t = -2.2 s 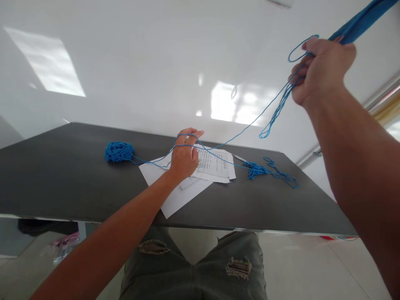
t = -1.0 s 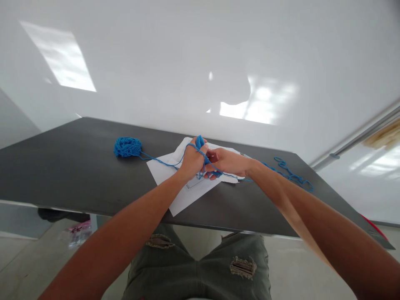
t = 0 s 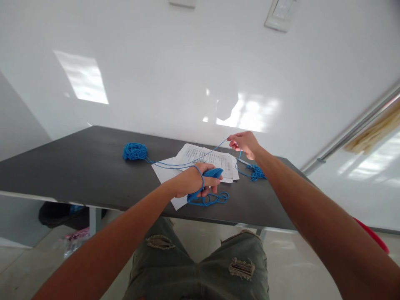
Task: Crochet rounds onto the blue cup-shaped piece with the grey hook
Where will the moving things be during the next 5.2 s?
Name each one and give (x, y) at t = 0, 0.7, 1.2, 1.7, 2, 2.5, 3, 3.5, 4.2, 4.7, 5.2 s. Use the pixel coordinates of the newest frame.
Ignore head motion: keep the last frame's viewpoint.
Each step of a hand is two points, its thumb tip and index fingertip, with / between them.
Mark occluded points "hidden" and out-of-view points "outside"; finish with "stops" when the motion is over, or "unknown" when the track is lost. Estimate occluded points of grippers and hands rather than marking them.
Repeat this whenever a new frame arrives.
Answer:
blue cup-shaped crochet piece: (210, 177) (213, 155) (206, 174) (222, 141) (240, 128) (254, 108) (298, 101) (327, 108) (335, 122) (345, 92) (343, 55)
ball of blue yarn: (135, 152) (135, 152) (135, 152) (135, 152) (135, 152) (147, 155) (154, 153) (151, 148) (140, 157) stops
left hand: (221, 183)/(220, 180) (214, 160)/(214, 154) (212, 164)/(208, 161) (205, 158)/(206, 161) (192, 176)/(194, 172) (153, 162)/(155, 153) (157, 151)/(158, 147) (153, 138)/(152, 140) (140, 158)/(144, 153) (170, 154)/(174, 152) (184, 154)/(182, 149)
right hand: (225, 135)/(228, 139) (197, 165)/(200, 162) (200, 187)/(201, 177) (213, 153)/(217, 147) (228, 130)/(234, 130) (238, 111)/(247, 112) (279, 109)/(286, 108) (302, 111)/(314, 111) (323, 114)/(332, 115) (331, 91)/(337, 88) (315, 66)/(328, 64)

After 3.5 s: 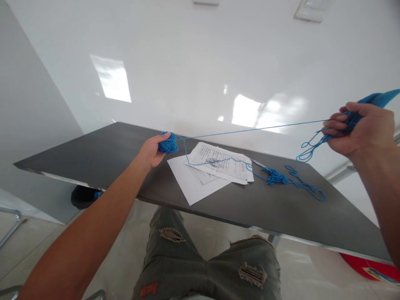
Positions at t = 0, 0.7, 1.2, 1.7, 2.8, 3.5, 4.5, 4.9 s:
blue cup-shaped crochet piece: (369, 107) (379, 123) (397, 88) (399, 43) (335, 40) (237, 122) (196, 144) (200, 151)
ball of blue yarn: (168, 143) (158, 152) stops
left hand: (171, 134)/(170, 136) (158, 152)/(162, 148) (186, 151)/(189, 149) (199, 151)/(197, 147) (201, 157)/(199, 152) (220, 156)/(205, 142) (209, 145)/(202, 148) (211, 159)/(205, 159)
right hand: (335, 110)/(351, 110) (362, 113)/(376, 115) (376, 87)/(386, 82) (357, 58)/(376, 55) (330, 34)/(321, 47) (228, 116)/(228, 123) (199, 158)/(204, 168) (200, 164)/(208, 168)

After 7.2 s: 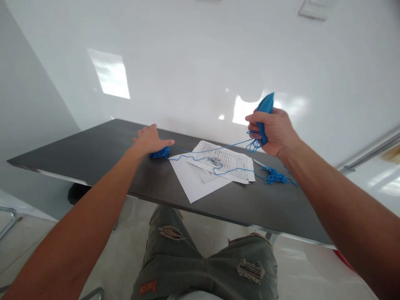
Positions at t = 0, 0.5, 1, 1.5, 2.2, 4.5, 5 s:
blue cup-shaped crochet piece: (265, 115) (302, 107) (231, 134) (229, 134) (275, 112) hidden (308, 95)
ball of blue yarn: (160, 152) (171, 146) (192, 131) (195, 141) (201, 163) (169, 161) (169, 161)
left hand: (174, 144)/(157, 129) (166, 153)/(175, 136) (182, 138)/(195, 125) (187, 153)/(198, 135) (191, 170)/(200, 155) (164, 61)/(180, 45) (231, 74)/(261, 29)
right hand: (243, 120)/(258, 115) (280, 113)/(294, 108) (218, 140)/(222, 139) (215, 137)/(224, 136) (256, 116)/(264, 112) unknown

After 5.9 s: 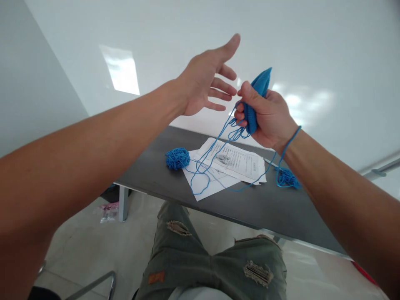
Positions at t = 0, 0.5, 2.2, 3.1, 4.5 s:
blue cup-shaped crochet piece: (256, 98) (239, 111) (186, 150) (206, 142) (185, 66)
ball of blue yarn: (177, 159) (177, 159) (177, 159) (235, 146) (176, 162)
left hand: (255, 42)/(242, 78) (239, 140)/(268, 104) (191, 163)/(187, 165) (221, 159)/(211, 153) (203, 71)/(196, 74)
right hand: (236, 81)/(242, 99) (226, 79)/(221, 103) (223, 167)/(221, 157) (232, 148)/(232, 143) (267, 192)/(250, 188)

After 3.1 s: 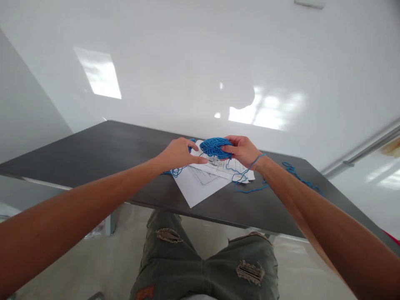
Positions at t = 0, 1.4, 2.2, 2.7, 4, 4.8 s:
blue cup-shaped crochet piece: (191, 145) (165, 70) (215, 108) (219, 148) (238, 147) (227, 157)
ball of blue yarn: (216, 148) (165, 167) stops
grey crochet hook: (257, 161) (257, 161) (257, 161) (253, 156) (259, 146) (241, 147)
left hand: (207, 162)/(198, 156) (184, 75)/(177, 79) (218, 122)/(216, 124) (225, 161)/(223, 136) (203, 144)/(204, 145) (230, 151)/(228, 146)
right hand: (217, 150)/(218, 145) (252, 191)/(237, 189) (262, 154)/(262, 156) (249, 157)/(250, 154) (244, 146)/(247, 147) (229, 144)/(233, 151)

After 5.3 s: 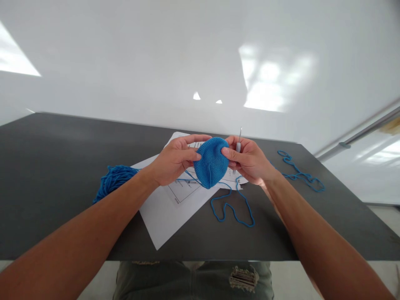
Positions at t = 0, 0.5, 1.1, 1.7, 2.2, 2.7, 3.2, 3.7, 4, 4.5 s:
blue cup-shaped crochet piece: (211, 163) (203, 147) (208, 151) (207, 170) (215, 180) (220, 181) (211, 177) (207, 173) (207, 171) (206, 169)
grey crochet hook: (238, 148) (237, 153) (235, 159) hidden hidden hidden (234, 148) (252, 138) (249, 151) (237, 162)
left hand: (209, 157)/(213, 141) (212, 139)/(206, 149) (219, 158)/(212, 155) (210, 160)/(204, 132) (217, 160)/(216, 154) (222, 160)/(214, 157) (216, 153)/(208, 156) (209, 153)/(203, 155) (204, 151)/(200, 155) (202, 151)/(198, 154)
right hand: (221, 150)/(226, 150) (217, 158)/(210, 168) (216, 150)/(216, 157) (214, 163)/(223, 176) (221, 167)/(227, 176) (225, 159)/(234, 169) (226, 157)/(218, 141) (264, 125)/(236, 130) (247, 140)/(222, 136) (217, 156)/(217, 151)

